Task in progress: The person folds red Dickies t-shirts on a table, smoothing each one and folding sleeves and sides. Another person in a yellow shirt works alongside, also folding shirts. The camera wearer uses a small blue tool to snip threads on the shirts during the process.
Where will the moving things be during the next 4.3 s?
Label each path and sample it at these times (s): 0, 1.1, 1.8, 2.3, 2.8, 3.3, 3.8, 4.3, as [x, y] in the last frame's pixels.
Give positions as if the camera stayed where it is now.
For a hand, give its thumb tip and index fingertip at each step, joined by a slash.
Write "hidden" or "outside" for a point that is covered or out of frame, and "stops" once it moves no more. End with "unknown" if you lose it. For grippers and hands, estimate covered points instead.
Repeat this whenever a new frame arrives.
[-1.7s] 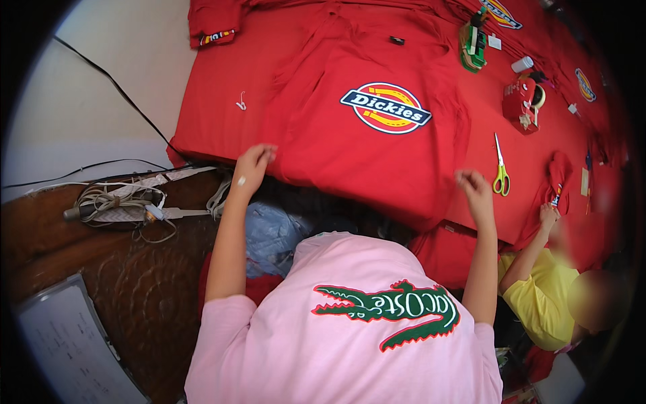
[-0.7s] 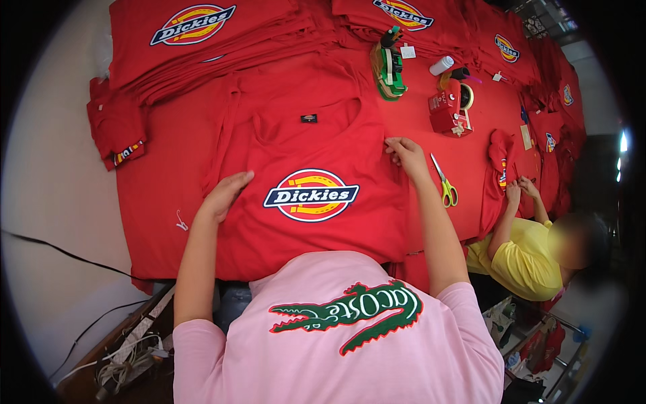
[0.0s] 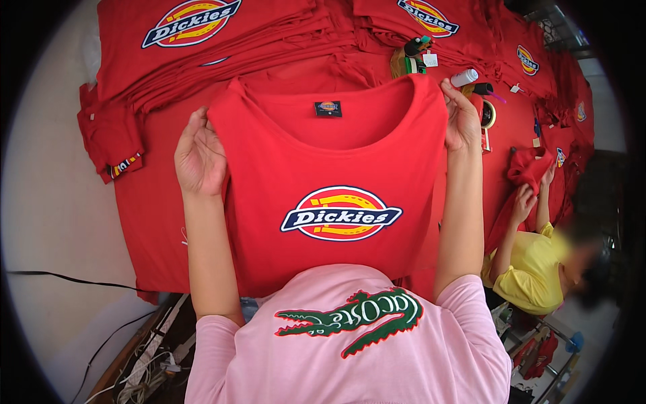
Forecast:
red Dickies tank top: [338, 224] [331, 218] [331, 223] [339, 235] [342, 246] [344, 261] [326, 251] [326, 245]
left hand: [189, 115]/[203, 103] [257, 126]/[274, 127] [280, 163]/[284, 160] [197, 171]/[250, 166] [99, 98]/[219, 70] [98, 181]/[211, 105] [355, 295]/[369, 250] [347, 270]/[368, 227]
right hand: [448, 87]/[444, 81] [397, 118]/[376, 122] [419, 118]/[385, 117] [455, 121]/[415, 120] [500, 81]/[446, 75] [500, 110]/[451, 100] [366, 302]/[328, 228] [369, 292]/[343, 211]

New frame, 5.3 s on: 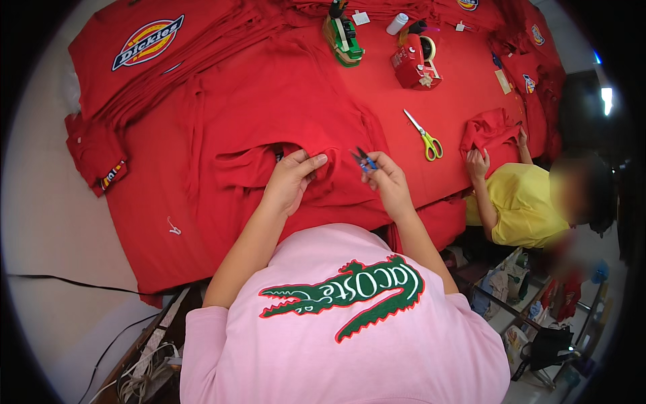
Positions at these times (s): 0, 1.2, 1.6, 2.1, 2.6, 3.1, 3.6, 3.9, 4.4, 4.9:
red Dickies tank top: [303, 177] [289, 164] [311, 172] [304, 180] [298, 182] [296, 183] [292, 183] [298, 185] [307, 190] [337, 317]
small blue thread snips: [366, 161] [349, 197] [414, 141] [410, 149] [407, 155] [405, 161] stops
left hand: [321, 155]/[324, 152] [186, 170]/[194, 122] [293, 35]/[292, 24] [196, 197]/[199, 191] [245, 209]/[239, 198] [211, 207]/[207, 208] [204, 206]/[202, 206] [196, 219]/[191, 213] [170, 317]/[159, 309] [203, 363]/[194, 361]
right hand: [370, 169]/[365, 162] [339, 215]/[347, 193] [394, 150]/[408, 147] [385, 130]/[393, 122] [232, 127]/[226, 114] [378, 115]/[375, 107] [381, 161]/[377, 150] [408, 158]/[408, 143] [489, 210]/[492, 203] [484, 276]/[491, 256]

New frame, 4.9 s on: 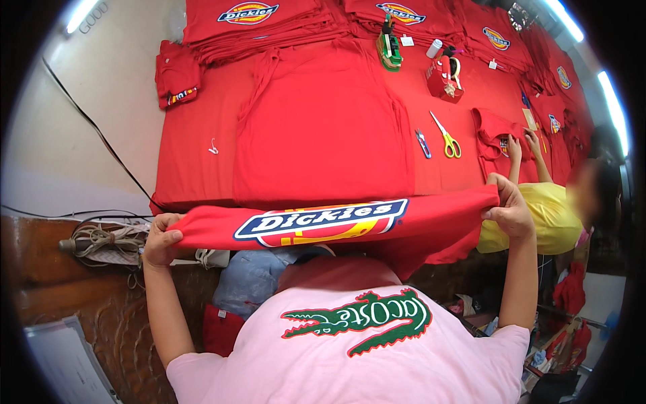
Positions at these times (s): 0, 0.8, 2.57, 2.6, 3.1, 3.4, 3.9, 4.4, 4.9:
red Dickies tank top: [328, 230] [329, 93] [333, 31] [332, 42] outside [331, 101] [324, 136] stops
left hand: [176, 232]/[168, 235] [254, 143]/[252, 140] unknown
right hand: [486, 214]/[491, 195] [418, 137]/[421, 132] unknown

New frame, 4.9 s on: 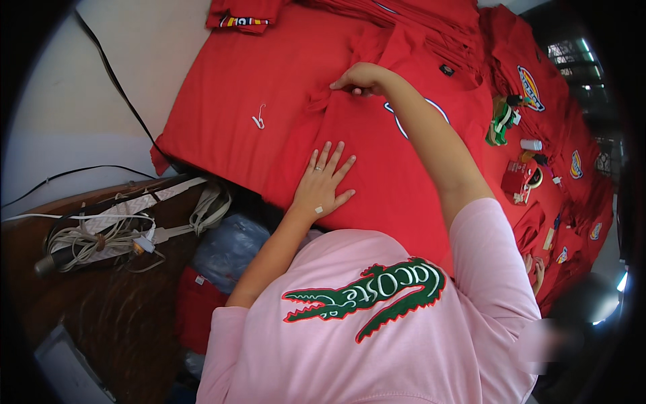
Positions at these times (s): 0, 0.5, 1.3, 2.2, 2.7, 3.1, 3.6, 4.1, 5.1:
red Dickies tank top: [394, 162] [393, 161] [397, 160] [397, 161] [397, 158] [390, 153] [398, 160] [401, 157] [415, 141]
right hand: [332, 92]/[342, 93] [329, 83]/[341, 87] [336, 106]/[336, 81] [330, 128]/[336, 100] [288, 204]/[275, 183] [294, 204]/[285, 177] [420, 227]/[445, 214] [447, 177]/[466, 161] [502, 91]/[493, 86]

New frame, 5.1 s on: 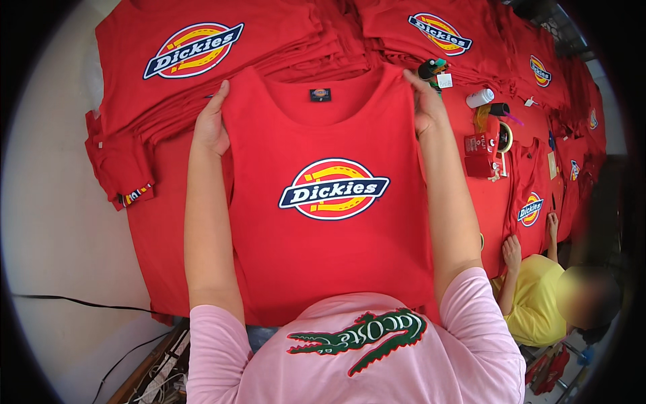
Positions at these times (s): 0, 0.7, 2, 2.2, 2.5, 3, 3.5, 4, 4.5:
red Dickies tank top: [333, 217] [334, 213] [335, 215] [338, 218] [335, 225] [334, 223] [335, 226] [345, 296] [315, 291]
left hand: [228, 82]/[250, 81] [220, 96]/[234, 97] [211, 207]/[214, 203] [219, 225]/[223, 222] [244, 252]/[234, 248] [223, 235]/[223, 242] [221, 254]/[233, 252] [199, 311]/[207, 307] [80, 255]/[89, 251]
right hand: [407, 70]/[394, 71] [389, 81]/[393, 78] [434, 173]/[437, 166] [438, 185]/[439, 179] [431, 195]/[429, 199] [441, 196]/[437, 196] [445, 208]/[435, 208] [493, 248]/[488, 241] [577, 148]/[565, 130]

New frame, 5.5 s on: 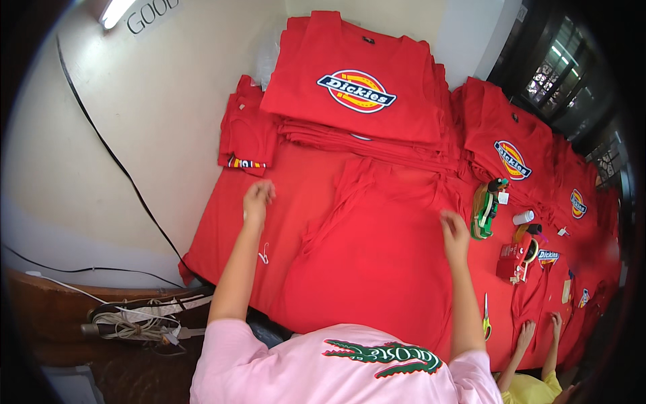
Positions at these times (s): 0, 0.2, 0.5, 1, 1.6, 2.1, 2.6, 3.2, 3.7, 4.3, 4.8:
red Dickies tank top: [373, 258] [373, 258] [373, 258] [374, 266] [371, 314] [374, 288] [373, 288] [363, 323] [367, 317] [369, 316] [392, 304]
left hand: [266, 185]/[271, 184] [284, 261]/[285, 257] [297, 289]/[286, 277] [279, 249]/[276, 250] [337, 319]/[341, 304] [345, 239]/[344, 213] [339, 211]/[335, 202] [299, 297]/[296, 293] [352, 302]/[354, 276] [392, 327]/[408, 313] [423, 220]/[433, 213]
right hand: [446, 221]/[446, 213] [460, 298]/[462, 292] [437, 328]/[445, 326] [447, 322]/[447, 323] [415, 330]/[425, 319] [424, 268]/[434, 248] [441, 245]/[446, 239] [441, 326]/[438, 319] [399, 316]/[408, 296] [429, 335]/[439, 331] [425, 334]/[434, 336]

